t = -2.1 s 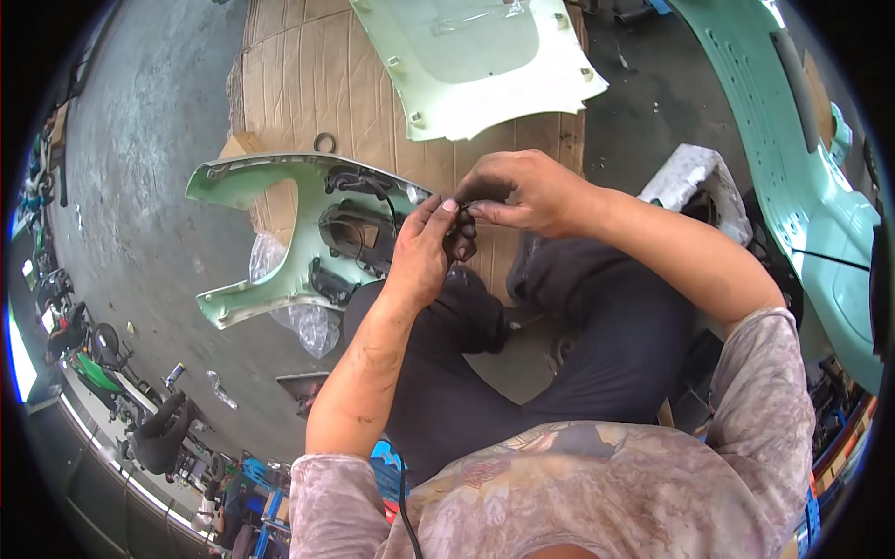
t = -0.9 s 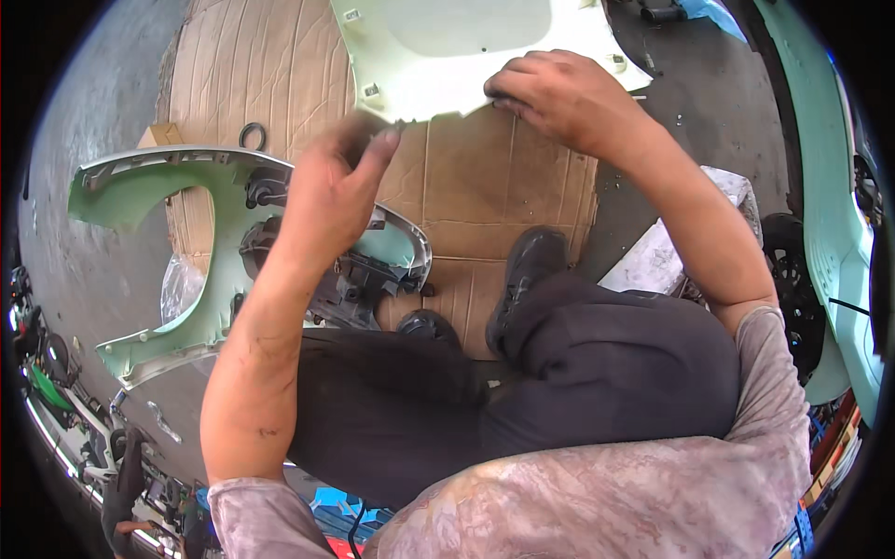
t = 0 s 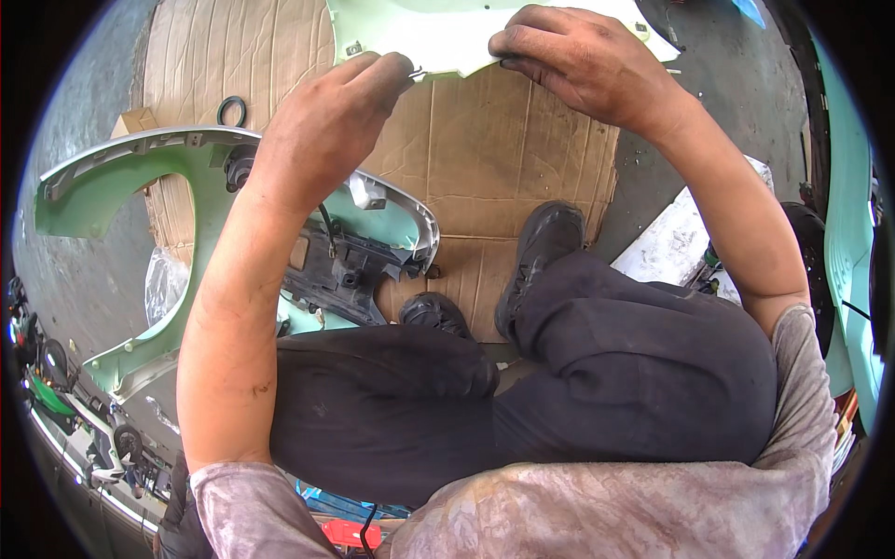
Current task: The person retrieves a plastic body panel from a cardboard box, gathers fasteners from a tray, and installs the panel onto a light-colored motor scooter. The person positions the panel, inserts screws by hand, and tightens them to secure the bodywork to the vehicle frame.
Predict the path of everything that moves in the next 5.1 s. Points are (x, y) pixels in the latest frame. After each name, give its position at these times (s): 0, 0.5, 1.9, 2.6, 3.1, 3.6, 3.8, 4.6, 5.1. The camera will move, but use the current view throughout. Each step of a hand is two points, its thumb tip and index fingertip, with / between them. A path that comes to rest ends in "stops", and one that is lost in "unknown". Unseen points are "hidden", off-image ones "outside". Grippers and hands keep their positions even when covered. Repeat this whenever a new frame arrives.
pale green plastic scooter belly panel: (454, 20) (452, 29) (436, 64) (434, 45) (429, 49) (425, 52) (423, 55) (444, 52) (424, 33)
small metal clip nut: (417, 73) (416, 79) (428, 87) (425, 83) (418, 84) (421, 81) (421, 80) (437, 67) (432, 72)
left hand: (389, 89)/(402, 71) (388, 95)/(403, 76) (401, 99)/(412, 81) (402, 89)/(398, 77) (384, 98)/(395, 87) (392, 95)/(404, 82) (398, 101)/(402, 90) (434, 82)/(427, 67) (371, 111)/(401, 82)
right hand: (521, 65)/(512, 51) (520, 68)/(506, 53) (475, 82)/(477, 71) (479, 82)/(472, 72) (478, 80)/(468, 69) (478, 78)/(477, 67) (471, 77)/(474, 64) (481, 77)/(464, 56) (493, 76)/(463, 20)

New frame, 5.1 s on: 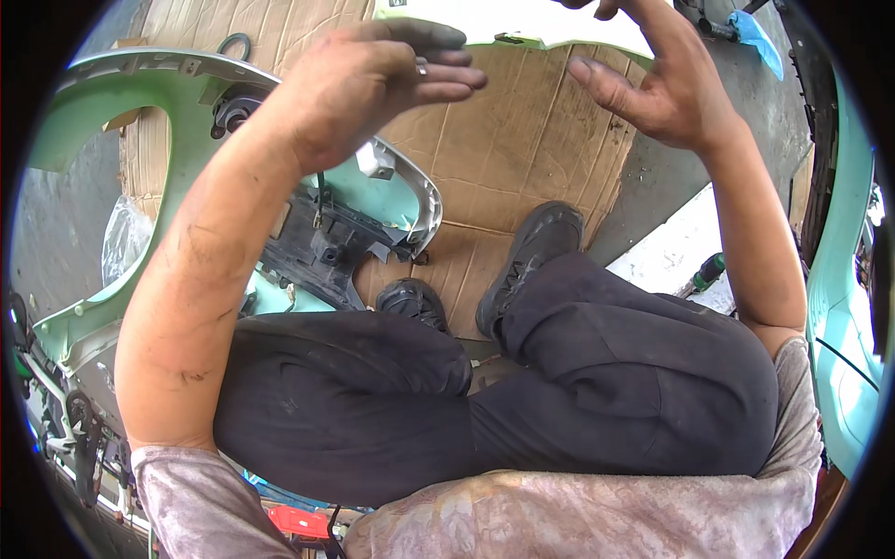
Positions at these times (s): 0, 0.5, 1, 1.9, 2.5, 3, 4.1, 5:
pale green plastic scooter belly panel: (517, 14) (517, 14) (517, 14) (517, 14) (517, 14) outside outside outside
small metal clip nut: (421, 68) (488, 132) (500, 145) (504, 168) (451, 69) outside outside outside
left hand: (418, 64)/(453, 44) (482, 118)/(499, 116) (498, 137)/(503, 140) (494, 163)/(500, 168) (449, 71)/(444, 72) outside outside outside
right hand: (574, 62)/outside (508, 147)/(509, 118) (509, 153)/(514, 138) (505, 176)/(519, 170) (539, 49)/(551, 10) outside unknown

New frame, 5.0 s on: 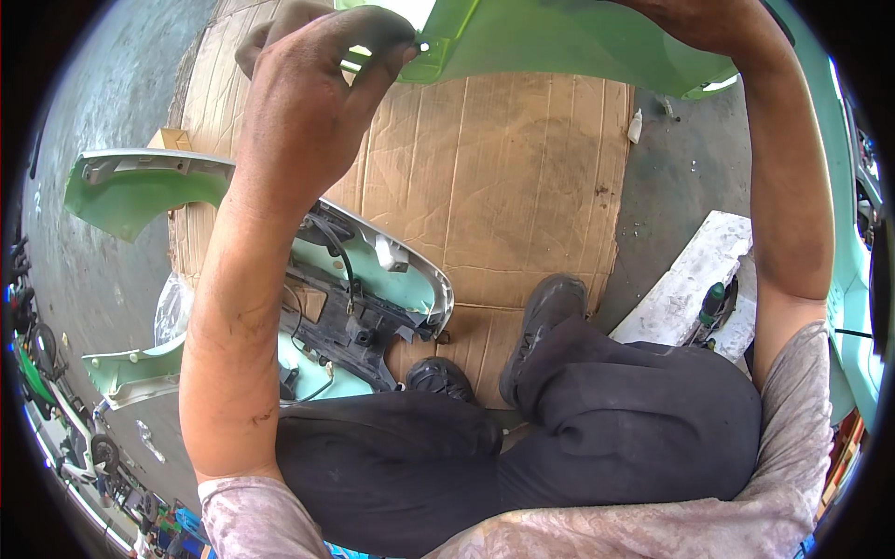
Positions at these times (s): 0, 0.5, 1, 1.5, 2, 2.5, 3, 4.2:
pale green plastic scooter belly panel: (545, 31) (551, 38) (546, 44) (538, 42) (542, 46) (536, 61) (518, 84) (542, 56)
small metal clip nut: (417, 45) (416, 60) (406, 54) (403, 58) (394, 65) (409, 84) (411, 97) (406, 65)
left hand: (405, 52)/(402, 37) (409, 58)/(429, 16) (389, 58)/(394, 27) (392, 63)/(374, 53) (377, 69)/(372, 57) (394, 84)/(395, 71) (393, 99)/(396, 83) (383, 82)/(381, 51)
right hand: outside outside outside outside outside (530, 14)/outside (524, 34)/(488, 14) outside

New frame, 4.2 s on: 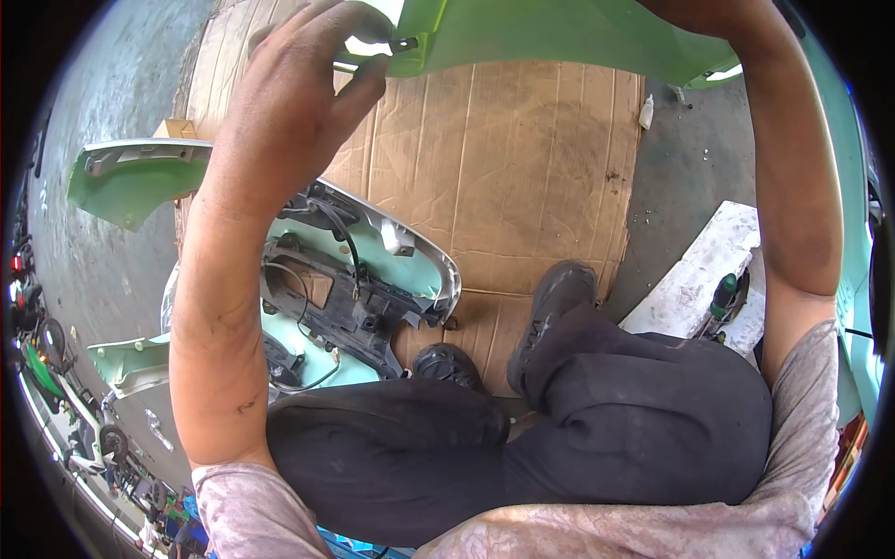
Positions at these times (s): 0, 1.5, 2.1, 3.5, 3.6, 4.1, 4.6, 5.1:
pale green plastic scooter belly panel: (538, 25) outside (468, 30) (493, 31) (502, 49) (553, 85) (554, 98) (720, 209)
small metal clip nut: (404, 45) (437, 90) hidden hidden hidden hidden hidden hidden
left hand: (381, 62)/(379, 31) (247, 73)/(265, 53) (342, 120)/(347, 117) (445, 204)/(442, 178) (486, 235)/(476, 209) (559, 201)/(536, 133) (385, 54)/(404, 58) (446, 11)/(491, 25)
right hand: outside (502, 92)/(503, 74) (464, 161)/(469, 158) (643, 119)/(656, 117) (662, 149)/(661, 147) (622, 222)/(615, 211) (668, 216)/(651, 198) (815, 367)/(799, 346)

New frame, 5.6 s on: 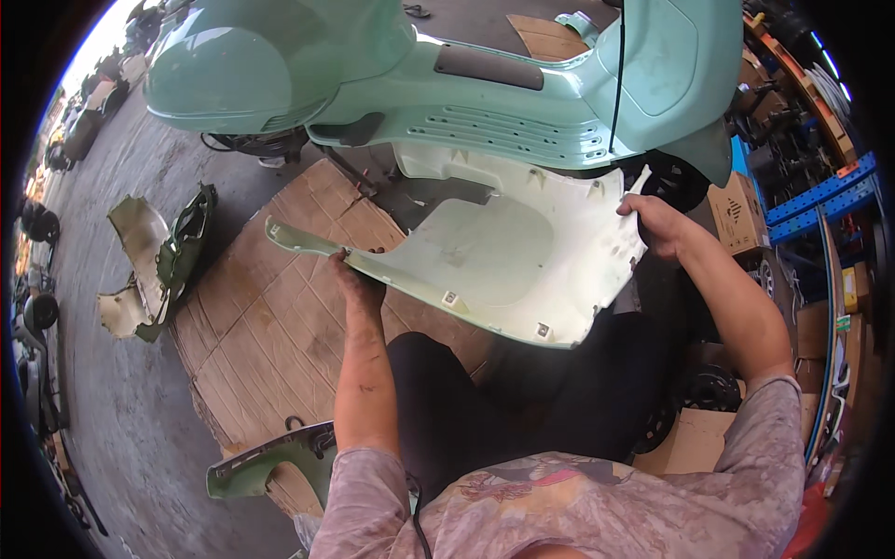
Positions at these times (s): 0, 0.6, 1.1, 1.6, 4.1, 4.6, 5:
pale green plastic scooter belly panel: (489, 254) (501, 199) (498, 186) (490, 189) (525, 187) (524, 189) (507, 196)
left hand: (342, 250)/(358, 246) (359, 188)/(376, 181) (354, 186)/(369, 172) (359, 168)/(368, 154) (363, 162)/(380, 158) (364, 163)/(380, 159) (341, 177)/(361, 172)
right hand: (619, 214)/(604, 220) (616, 178)/(597, 175) (602, 174)/(606, 157) (561, 197)/(559, 177) (614, 183)/(627, 171) (615, 174)/(624, 176) (599, 168)/(609, 176)

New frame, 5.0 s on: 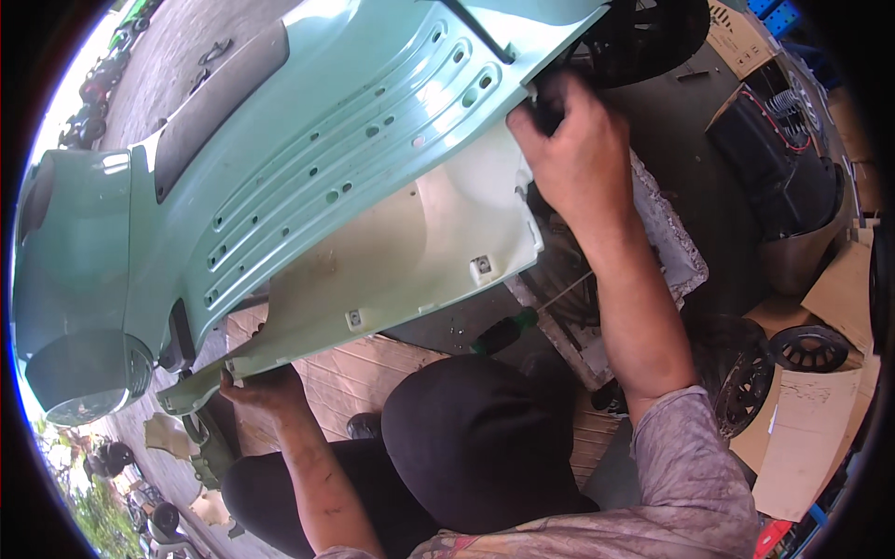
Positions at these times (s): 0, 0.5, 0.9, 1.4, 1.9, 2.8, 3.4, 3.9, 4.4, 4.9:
pale green plastic scooter belly panel: (389, 266) (396, 257) (395, 246) (361, 243) (381, 246) (361, 270) stops
left hand: (223, 372)/(240, 335) (209, 368)/(225, 332) (188, 354)/(207, 314) (184, 339)/(205, 321) (206, 346)/(235, 319) (240, 353)/(261, 334) (244, 356)/(262, 338) (242, 356)/(258, 340) (244, 358)/(260, 340) (244, 360)/(265, 336)
right hand: (511, 100)/(543, 98) (526, 111)/(556, 115) (504, 118)/(533, 104) (495, 133)/(521, 113) (500, 142)/(521, 123) (530, 114)/(552, 85) (532, 109)/(557, 83) (530, 107)/(550, 81) (532, 105)/(552, 79) (535, 101)/(555, 82)

